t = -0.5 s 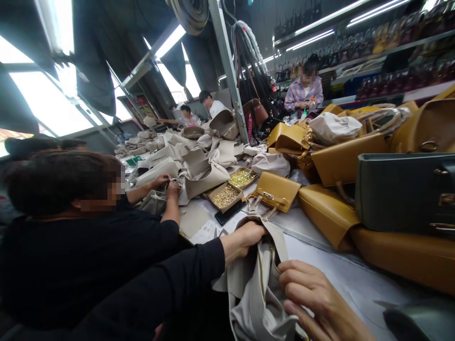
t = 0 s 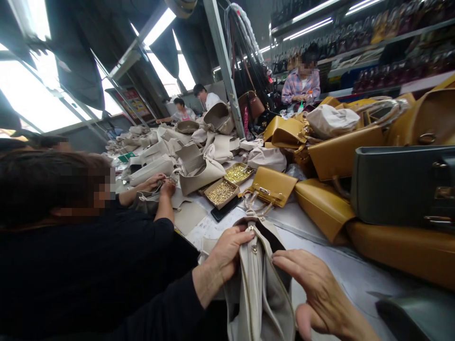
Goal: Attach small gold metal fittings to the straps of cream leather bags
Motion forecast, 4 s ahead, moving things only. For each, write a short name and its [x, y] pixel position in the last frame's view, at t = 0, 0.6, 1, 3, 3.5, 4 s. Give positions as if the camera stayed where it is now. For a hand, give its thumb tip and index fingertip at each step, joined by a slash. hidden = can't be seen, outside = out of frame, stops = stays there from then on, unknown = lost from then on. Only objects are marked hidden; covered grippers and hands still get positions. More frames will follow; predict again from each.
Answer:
cream leather bag with zipper: [257, 282] [255, 278] [259, 278] hidden [251, 244] [257, 248]
left hand: [260, 238]/[259, 234] [242, 222]/[250, 221] [243, 225]/[249, 228] unknown
right hand: outside/[274, 267] [279, 252]/[272, 252] [268, 242]/[267, 247] [240, 179]/[242, 176] [234, 172]/[234, 167] [233, 166]/[233, 168]

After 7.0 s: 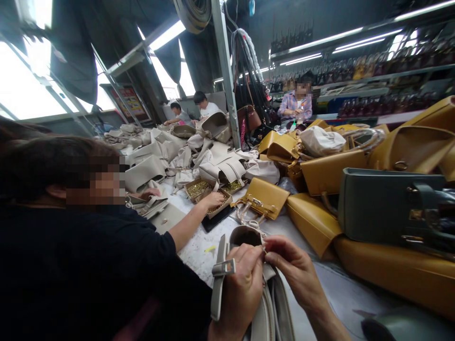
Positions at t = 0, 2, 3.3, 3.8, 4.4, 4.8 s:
cream leather bag with zipper: [264, 298] hidden hidden hidden [258, 332] [255, 322]

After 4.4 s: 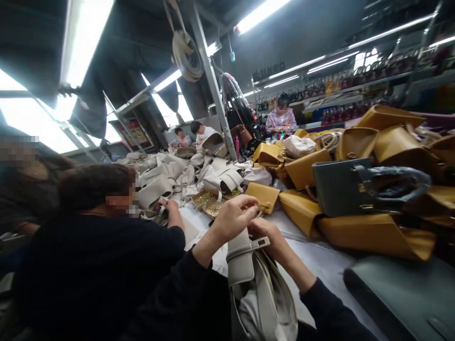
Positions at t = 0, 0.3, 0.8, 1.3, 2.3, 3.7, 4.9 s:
cream leather bag with zipper: [259, 289] [255, 280] [253, 278] [250, 265] [245, 253] [251, 261] [254, 257]
left hand: [258, 210]/[261, 206] [239, 222]/[246, 227] [225, 246]/[231, 239] [248, 228]/[253, 220] [253, 222]/[257, 214] [256, 219]/[257, 219] [258, 219]/[258, 220]
right hand: [249, 232]/[245, 235] [254, 229]/[251, 233] [255, 228]/[254, 234] [258, 224]/[256, 229] [262, 218]/[260, 219] [261, 225]/[257, 226] [262, 224]/[257, 225]

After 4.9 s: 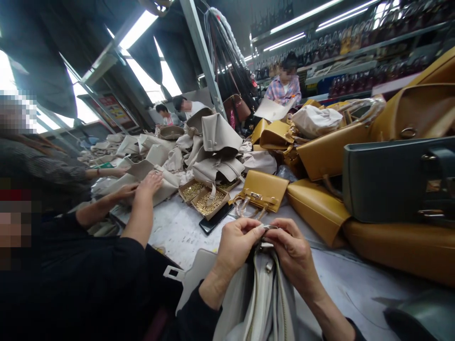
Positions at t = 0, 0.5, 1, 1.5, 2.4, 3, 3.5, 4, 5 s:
cream leather bag with zipper: [261, 292] [261, 293] [259, 291] [261, 292] [261, 294] [256, 292] [249, 280] [227, 277] [233, 273]
left hand: [265, 229]/[264, 229] [263, 229]/[263, 228] [262, 229]/[263, 227] [265, 232]/[265, 225] [255, 242]/[261, 232] [254, 252]/[259, 243] [234, 264]/[236, 257] [227, 277]/[226, 270] [224, 278]/[225, 271]
right hand: [270, 235]/[264, 237] [268, 236]/[263, 237] [264, 234]/[267, 224] [269, 232]/[266, 229] [268, 243]/[264, 240] [259, 252]/[259, 250] [236, 200]/[235, 200] [205, 218]/[206, 213] [195, 208]/[202, 208]

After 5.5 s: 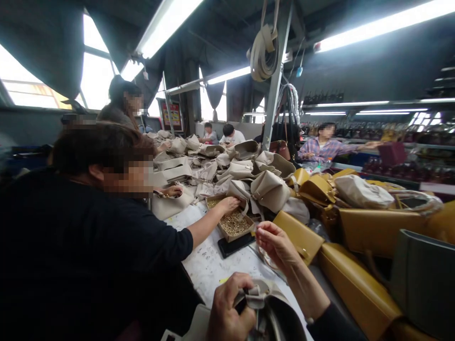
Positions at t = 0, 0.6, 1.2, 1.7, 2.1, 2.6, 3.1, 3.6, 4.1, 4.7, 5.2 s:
cream leather bag with zipper: [267, 314] outside outside outside outside outside outside outside outside outside outside
small gold metal stud: [256, 232] [311, 324] [309, 337] hidden hidden hidden hidden [312, 336] [311, 325] hidden hidden
left hand: [248, 299]/[255, 294] outside/[293, 339] outside outside outside outside outside outside outside outside outside
right hand: [257, 232]/[258, 230] [312, 336]/[314, 337] outside [313, 339]/outside outside outside outside [319, 338]/outside [316, 329]/[314, 335] [318, 335]/[312, 340] [314, 332]/[309, 340]

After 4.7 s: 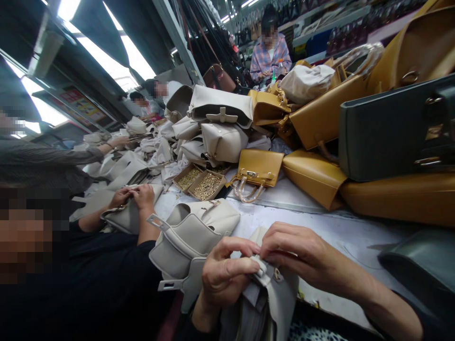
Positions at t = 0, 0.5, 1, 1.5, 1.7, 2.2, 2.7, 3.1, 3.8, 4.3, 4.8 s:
cream leather bag with zipper: [263, 294] [262, 295] [265, 292] [268, 289] [269, 291] [268, 298] [272, 302] [273, 299] [273, 299] [273, 296] [276, 281]
left hand: [258, 269]/[262, 270] [256, 271]/[261, 272] [257, 268]/[261, 268] [252, 263]/[260, 261] [249, 261]/[254, 258] [257, 262]/[260, 253] [261, 265]/[253, 256] [262, 267]/[252, 258] [262, 261]/[257, 254] [264, 261]/[259, 257] [271, 265]/[265, 260]
right hand: [267, 258]/[263, 265] [264, 258]/[261, 265] [263, 254]/[261, 262] [264, 250]/[265, 257] [262, 255]/[268, 260] [259, 255]/[273, 262] [256, 251]/[280, 263] [272, 244]/[263, 250] [265, 252]/[274, 258] [276, 257]/[266, 257] [274, 260]/[272, 268]

